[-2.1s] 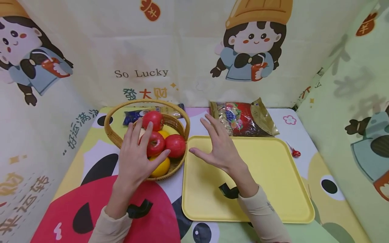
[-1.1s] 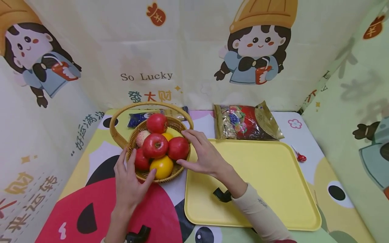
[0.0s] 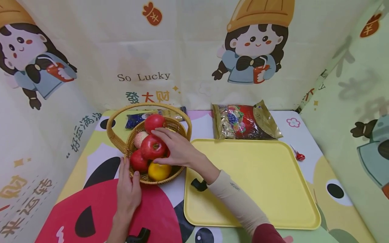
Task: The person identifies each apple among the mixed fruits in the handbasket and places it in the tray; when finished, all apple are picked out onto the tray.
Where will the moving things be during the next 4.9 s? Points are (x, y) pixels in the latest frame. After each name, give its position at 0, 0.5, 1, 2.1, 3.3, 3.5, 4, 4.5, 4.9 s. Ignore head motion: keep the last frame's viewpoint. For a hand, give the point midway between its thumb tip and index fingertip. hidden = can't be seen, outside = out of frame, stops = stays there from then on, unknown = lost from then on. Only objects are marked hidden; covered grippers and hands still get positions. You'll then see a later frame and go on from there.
red apple: (153, 147) (153, 147) (153, 148) (182, 145) (202, 138) (202, 140) (201, 144) stops
right hand: (151, 149) (149, 149) (149, 149) (179, 146) (201, 138) (200, 140) (200, 144) (199, 144) (200, 140)

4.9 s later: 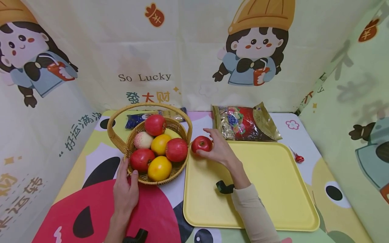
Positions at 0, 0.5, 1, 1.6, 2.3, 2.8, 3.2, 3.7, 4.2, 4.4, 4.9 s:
red apple: (176, 150) (176, 150) (176, 150) (176, 150) (175, 150) (174, 151) (173, 151) (171, 155) (171, 157) (173, 155) (192, 148)
right hand: (200, 141) (199, 138) (193, 143) (180, 151) (177, 153) (177, 152) (171, 153) (168, 156) (167, 157) (168, 156) (186, 149)

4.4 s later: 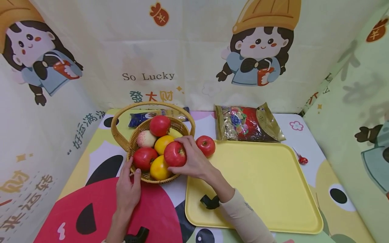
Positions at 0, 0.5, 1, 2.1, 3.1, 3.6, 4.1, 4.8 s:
red apple: (175, 155) (194, 147) (215, 141) (226, 146) (226, 147) stops
right hand: (171, 155) (189, 148) (212, 140) (225, 148) (224, 145) (218, 140) (197, 137) (170, 140)

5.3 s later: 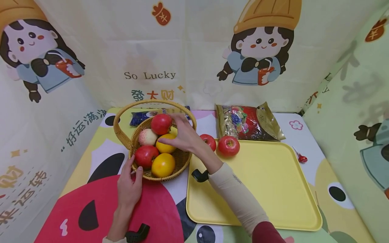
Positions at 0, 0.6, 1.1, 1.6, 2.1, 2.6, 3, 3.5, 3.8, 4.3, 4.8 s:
red apple: (162, 124) (162, 124) (160, 123) (159, 123) (159, 123) (158, 122) (157, 126) (164, 135) (172, 139) (196, 141) (226, 137)
right hand: (162, 127) (158, 125) (158, 122) (157, 120) (156, 120) (155, 121) (151, 125) (158, 134) (167, 138) (189, 140) (222, 137)

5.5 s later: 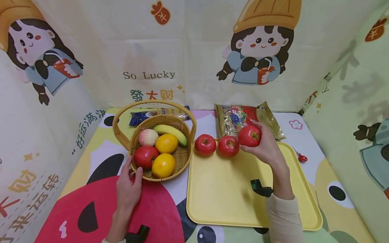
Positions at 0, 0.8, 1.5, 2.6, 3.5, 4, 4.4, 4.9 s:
red apple: (250, 136) (251, 146) (253, 146) stops
right hand: (249, 135) (251, 146) (253, 141) (223, 131) (166, 143) (148, 151) (141, 157) (140, 161)

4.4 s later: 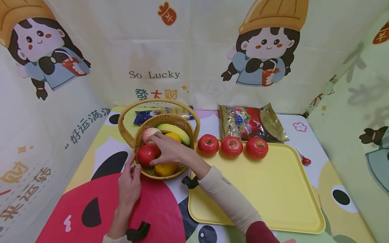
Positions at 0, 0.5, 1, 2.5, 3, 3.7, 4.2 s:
red apple: (149, 155) (147, 156) (147, 157) (171, 144) (192, 141) (233, 136) (261, 136)
right hand: (145, 154) (144, 159) (143, 160) (167, 144) (188, 141) (233, 133) (261, 130)

